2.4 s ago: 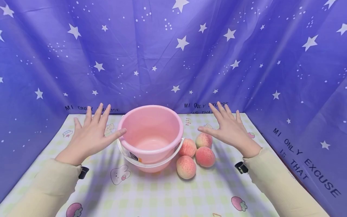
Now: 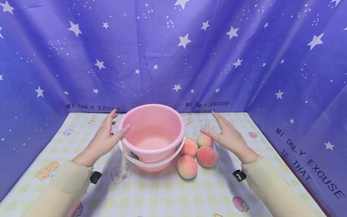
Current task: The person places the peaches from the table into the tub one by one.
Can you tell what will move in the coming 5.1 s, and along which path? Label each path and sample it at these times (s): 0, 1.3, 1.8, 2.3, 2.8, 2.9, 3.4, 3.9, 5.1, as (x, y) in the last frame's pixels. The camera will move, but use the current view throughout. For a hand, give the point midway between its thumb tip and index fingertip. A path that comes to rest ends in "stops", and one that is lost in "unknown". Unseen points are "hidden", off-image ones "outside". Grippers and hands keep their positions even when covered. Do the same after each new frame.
left hand: (124, 116) (130, 118) (132, 119) (133, 120) unknown
right hand: (213, 119) (211, 131) (210, 137) (209, 141) (208, 144) (208, 145) (207, 147) (206, 150) (204, 154)

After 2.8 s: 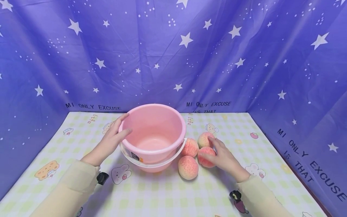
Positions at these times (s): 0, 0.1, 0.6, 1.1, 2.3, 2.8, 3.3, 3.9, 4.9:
pink and yellow peach: (207, 157) (207, 157) (207, 157) (207, 156) (206, 156) (209, 153) (211, 150) (210, 144) (208, 131)
right hand: (209, 145) (209, 145) (208, 148) (207, 151) (205, 154) (208, 151) (211, 147) (210, 143) (210, 130)

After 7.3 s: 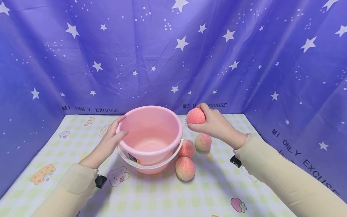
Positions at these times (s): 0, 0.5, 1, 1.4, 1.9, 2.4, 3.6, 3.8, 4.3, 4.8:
pink and yellow peach: (196, 118) (194, 116) (191, 114) (187, 114) (181, 113) (176, 112) (164, 114) (162, 114) (156, 113) (152, 114)
right hand: (196, 119) (194, 117) (191, 116) (187, 114) (180, 114) (176, 113) (163, 114) (161, 114) (155, 114) (152, 115)

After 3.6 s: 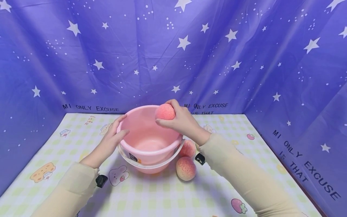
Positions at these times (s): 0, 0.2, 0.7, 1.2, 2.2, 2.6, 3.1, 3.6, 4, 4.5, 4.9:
pink and yellow peach: (165, 113) (163, 113) (157, 113) (153, 114) (150, 118) (150, 120) (150, 120) (149, 122) (149, 123) (146, 150) (146, 150)
right hand: (165, 114) (162, 114) (157, 113) (153, 115) (150, 119) (150, 120) (151, 120) (150, 123) stops

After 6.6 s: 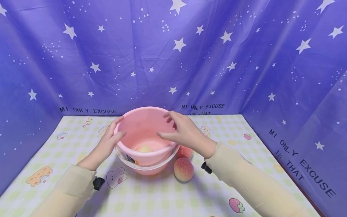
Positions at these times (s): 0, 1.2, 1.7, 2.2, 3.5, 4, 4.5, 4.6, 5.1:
right hand: (165, 126) (178, 127) (183, 128) (184, 132) (186, 144) (185, 148) (185, 151) (185, 152) (185, 154)

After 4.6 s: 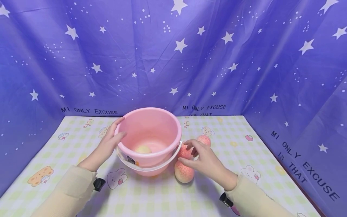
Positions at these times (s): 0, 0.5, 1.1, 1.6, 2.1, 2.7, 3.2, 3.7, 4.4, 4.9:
right hand: (185, 153) (186, 156) (185, 159) (183, 162) (183, 166) (181, 167) (181, 169) (180, 170) (181, 169) (182, 167)

